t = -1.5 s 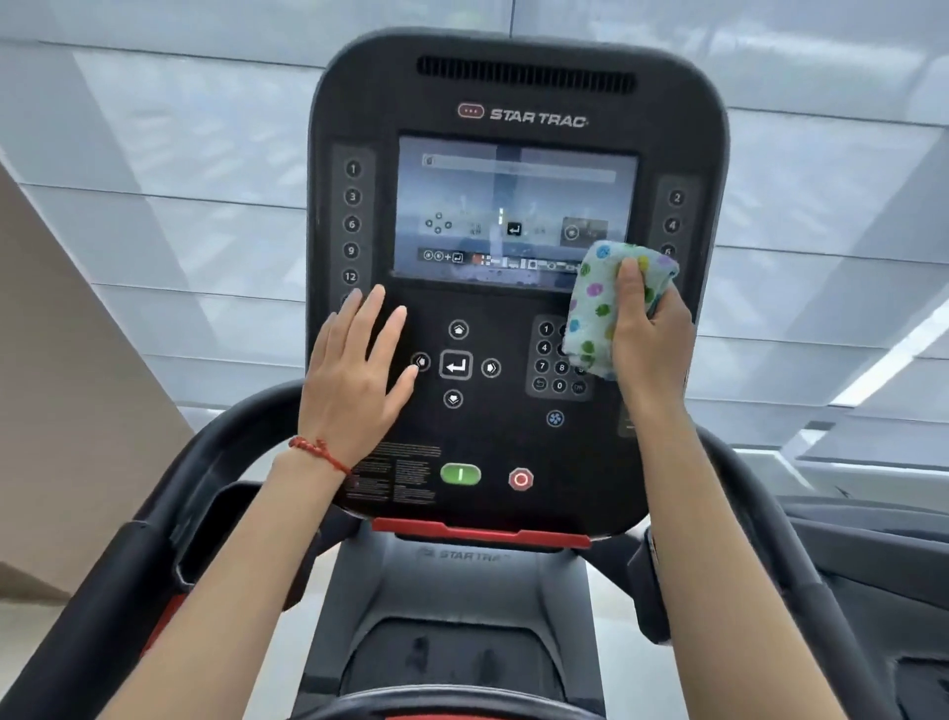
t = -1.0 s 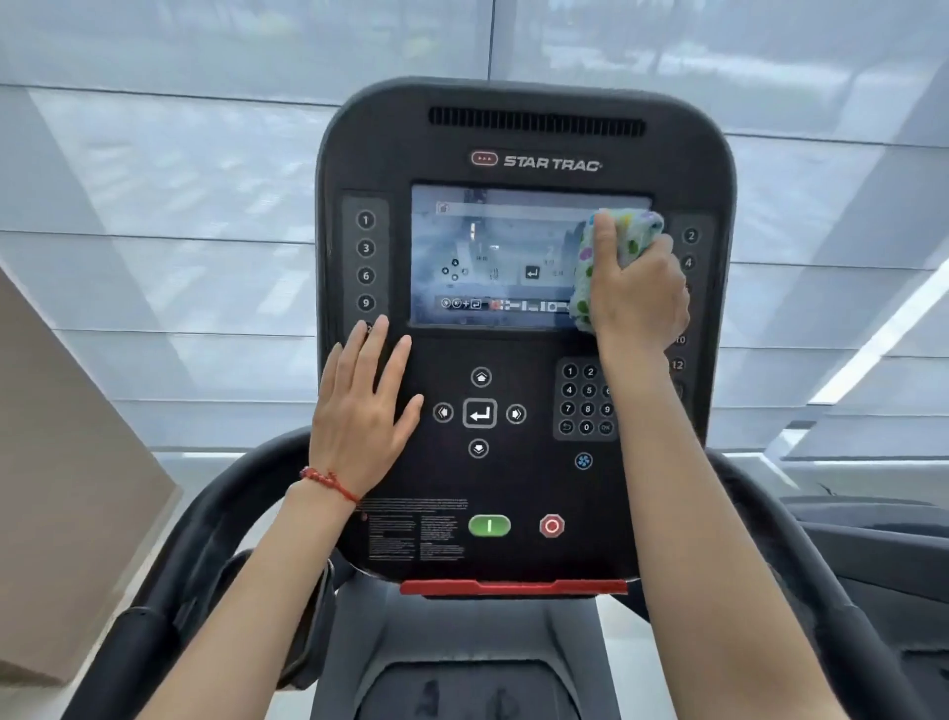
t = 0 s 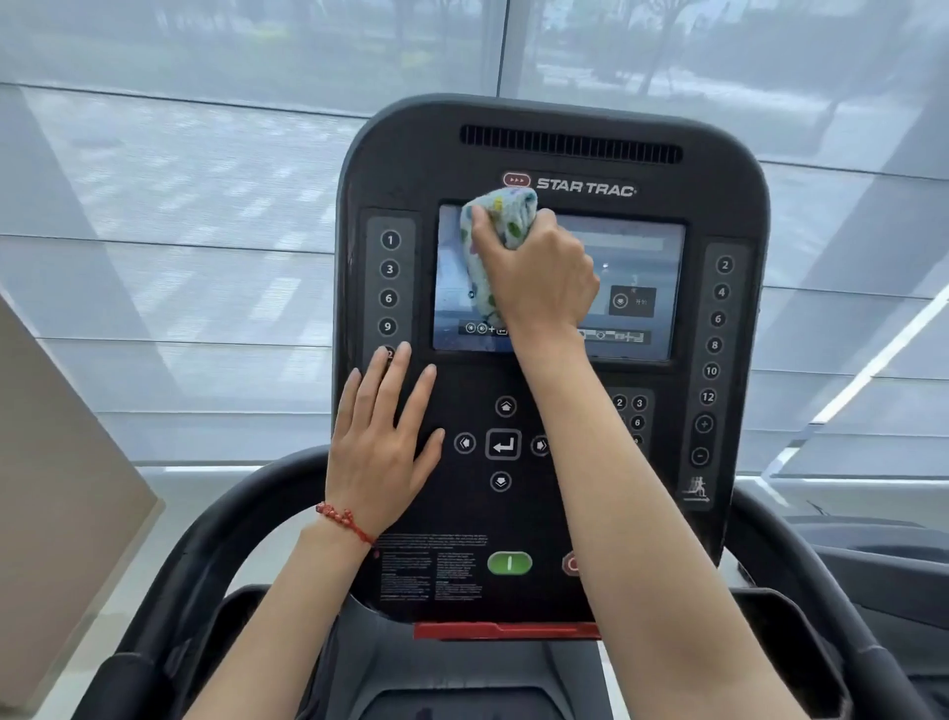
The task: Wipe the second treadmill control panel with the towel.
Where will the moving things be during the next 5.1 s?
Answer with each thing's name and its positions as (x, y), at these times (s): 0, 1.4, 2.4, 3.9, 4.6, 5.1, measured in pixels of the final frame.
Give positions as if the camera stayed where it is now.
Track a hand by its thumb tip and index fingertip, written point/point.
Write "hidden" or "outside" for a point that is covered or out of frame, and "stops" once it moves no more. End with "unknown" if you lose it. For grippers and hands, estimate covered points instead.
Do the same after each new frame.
light blue polka-dot towel: (495, 245) (671, 303) (610, 305) (371, 341) (575, 403) (392, 457)
left hand: (435, 415)/(424, 361) (432, 419)/(423, 364) (430, 420)/(420, 367) (374, 498)/(369, 443) (376, 476)/(372, 422) (359, 518)/(351, 459)
right hand: (478, 204)/(523, 241) (659, 260)/(688, 301) (586, 268)/(623, 310) (334, 319)/(402, 344) (555, 368)/(597, 401) (368, 429)/(423, 460)

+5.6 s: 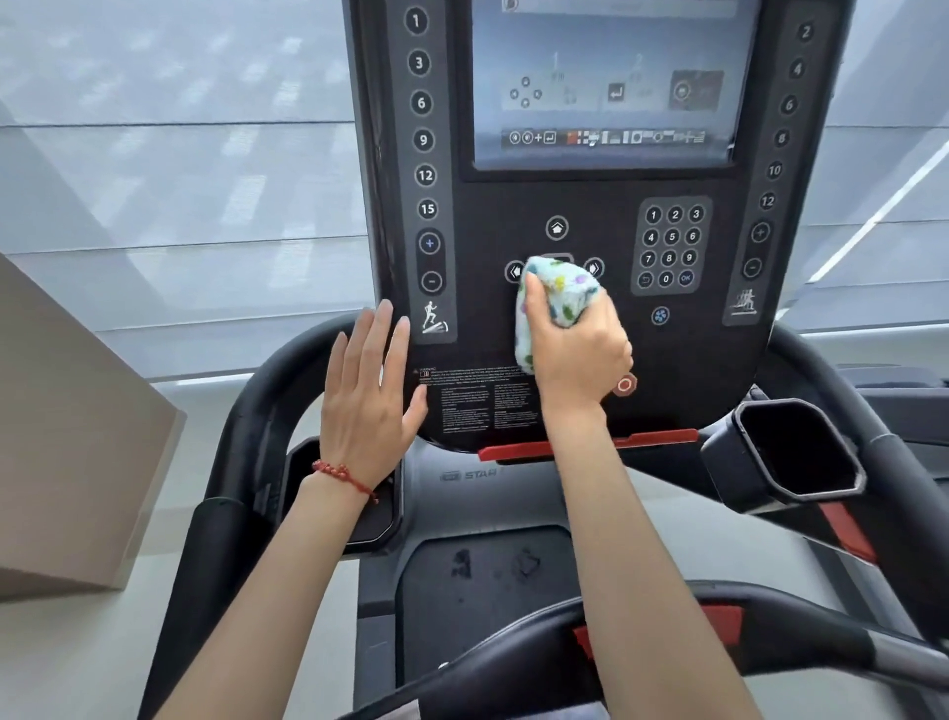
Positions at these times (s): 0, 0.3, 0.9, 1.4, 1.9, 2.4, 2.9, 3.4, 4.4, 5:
light blue polka-dot towel: (552, 304) (475, 345) (628, 327) (687, 236) (641, 273) (738, 328) (739, 358) (772, 321) (785, 167) (804, 113)
left hand: (414, 374)/(397, 316) (425, 378)/(409, 320) (483, 365)/(472, 309) (513, 341)/(498, 287) (549, 337)/(540, 279) (554, 338)/(543, 286) (584, 328)/(578, 273) (634, 293)/(632, 236) (646, 268)/(642, 207) (648, 278)/(642, 218)
right hand: (530, 271)/(562, 308) (454, 320)/(506, 347) (608, 292)/(629, 327) (683, 192)/(704, 236) (627, 242)/(657, 278) (733, 293)/(749, 325) (735, 322)/(748, 363) (773, 280)/(773, 317) (780, 119)/(787, 171) (810, 61)/(806, 110)

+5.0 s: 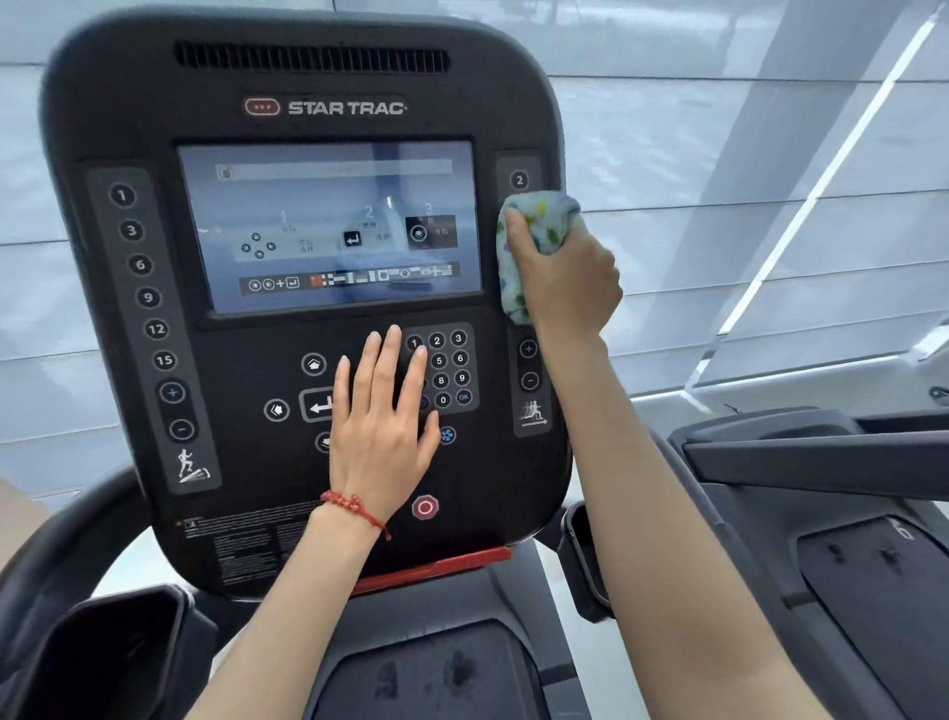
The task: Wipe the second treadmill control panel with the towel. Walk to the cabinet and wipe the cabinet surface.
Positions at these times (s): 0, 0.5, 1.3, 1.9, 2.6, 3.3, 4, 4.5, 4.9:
light blue polka-dot towel: (532, 245) (570, 438) outside hidden hidden hidden hidden hidden hidden
left hand: (426, 399)/(411, 342) (446, 468)/(438, 408) outside/(674, 682) outside unknown
right hand: (514, 206)/(541, 239) (564, 383)/(569, 426) outside unknown

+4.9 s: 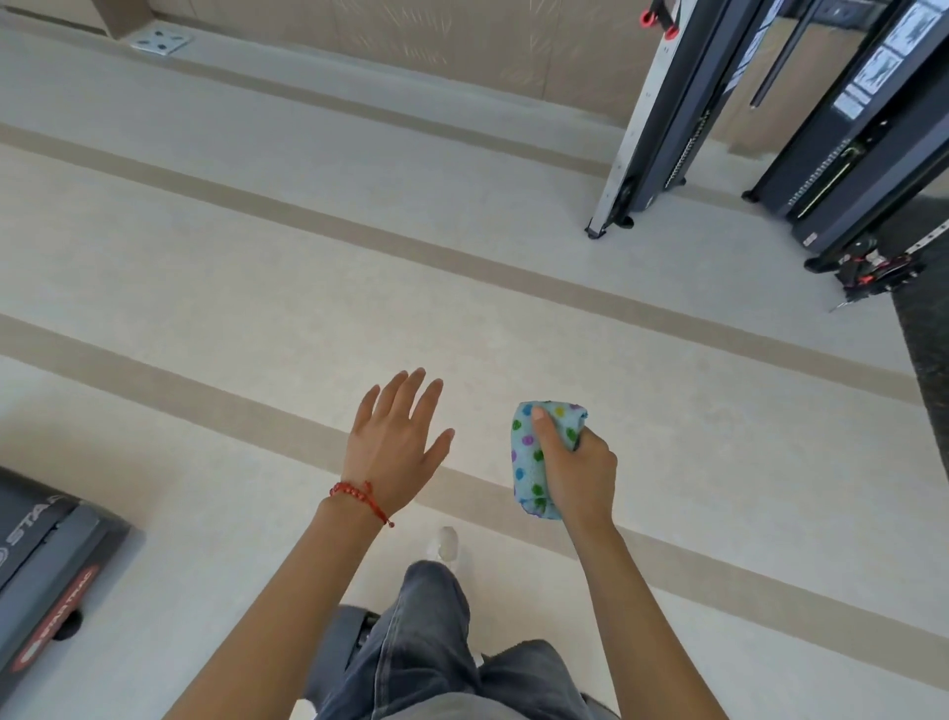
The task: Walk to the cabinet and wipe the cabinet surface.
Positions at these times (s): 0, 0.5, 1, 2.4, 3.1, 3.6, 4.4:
light blue polka-dot towel: (544, 453) (505, 314) (447, 226) (87, 147) outside outside outside
left hand: (448, 425)/(428, 395) (433, 301)/(420, 282) (389, 235)/(371, 228) (40, 180)/(20, 190) outside outside outside
right hand: (540, 407)/(541, 444) (503, 282)/(503, 305) (436, 201)/(441, 220) (59, 132)/(76, 145) outside outside outside

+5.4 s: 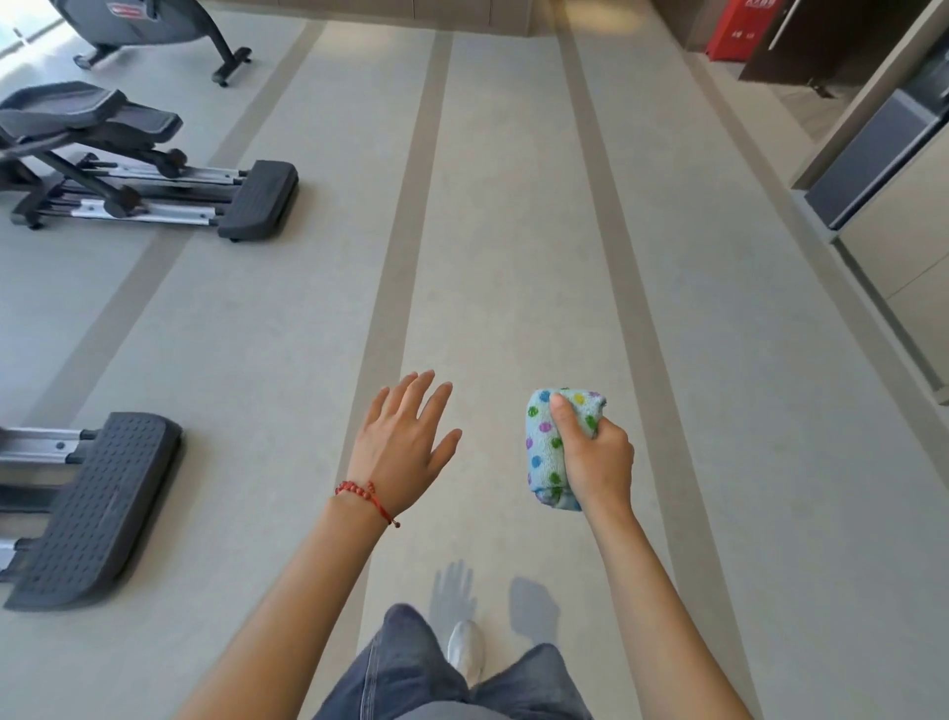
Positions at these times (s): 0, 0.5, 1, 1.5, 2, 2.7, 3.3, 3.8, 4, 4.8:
light blue polka-dot towel: (560, 444) (545, 231) (564, 141) (600, 81) (630, 64) (729, 94) (836, 98) (932, 81) outside outside
left hand: (454, 426)/(438, 396) (481, 220)/(469, 214) (514, 129)/(506, 129) (553, 92)/(549, 79) (602, 52)/(600, 57) (710, 76)/(715, 83) (821, 74)/(822, 81) (919, 59)/(917, 67) outside/(943, 73) outside
right hand: (557, 393)/(554, 424) (543, 200)/(542, 220) (565, 118)/(561, 134) (602, 64)/(599, 76) (640, 48)/(633, 60) (749, 82)/(732, 96) (857, 86)/(839, 100) outside/(938, 81) outside outside

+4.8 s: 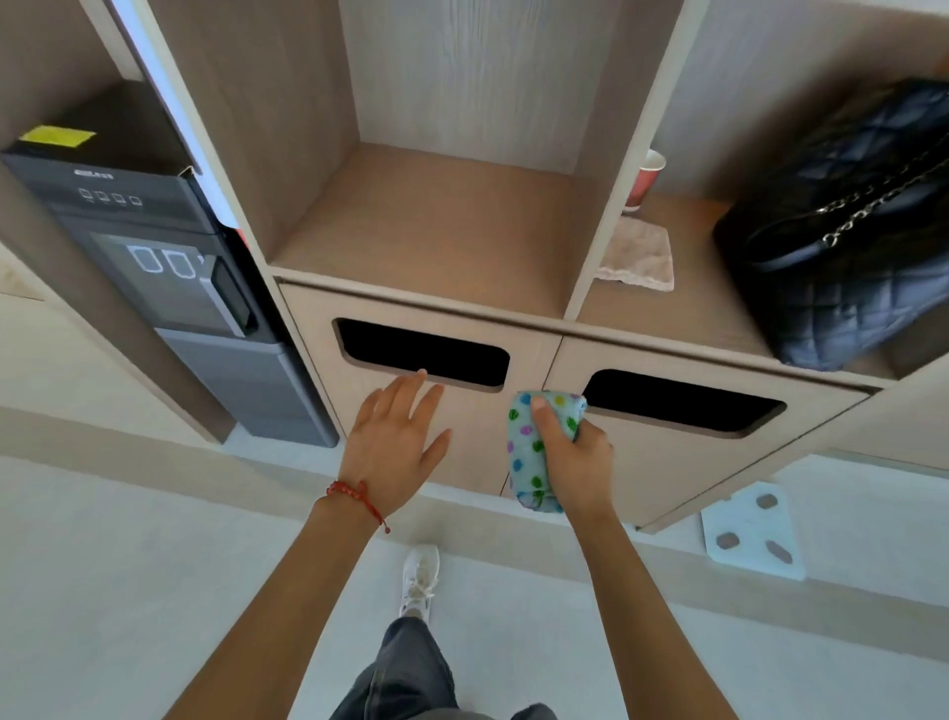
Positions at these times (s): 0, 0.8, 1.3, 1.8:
light blue polka-dot towel: (541, 445) (500, 259) stops
left hand: (445, 426)/(429, 397) (442, 268)/(432, 262) (441, 275)/(429, 275) (441, 276)/(429, 276)
right hand: (541, 399)/(536, 431) (494, 222)/(501, 258) (492, 232)/(510, 261) (505, 233)/(524, 252)

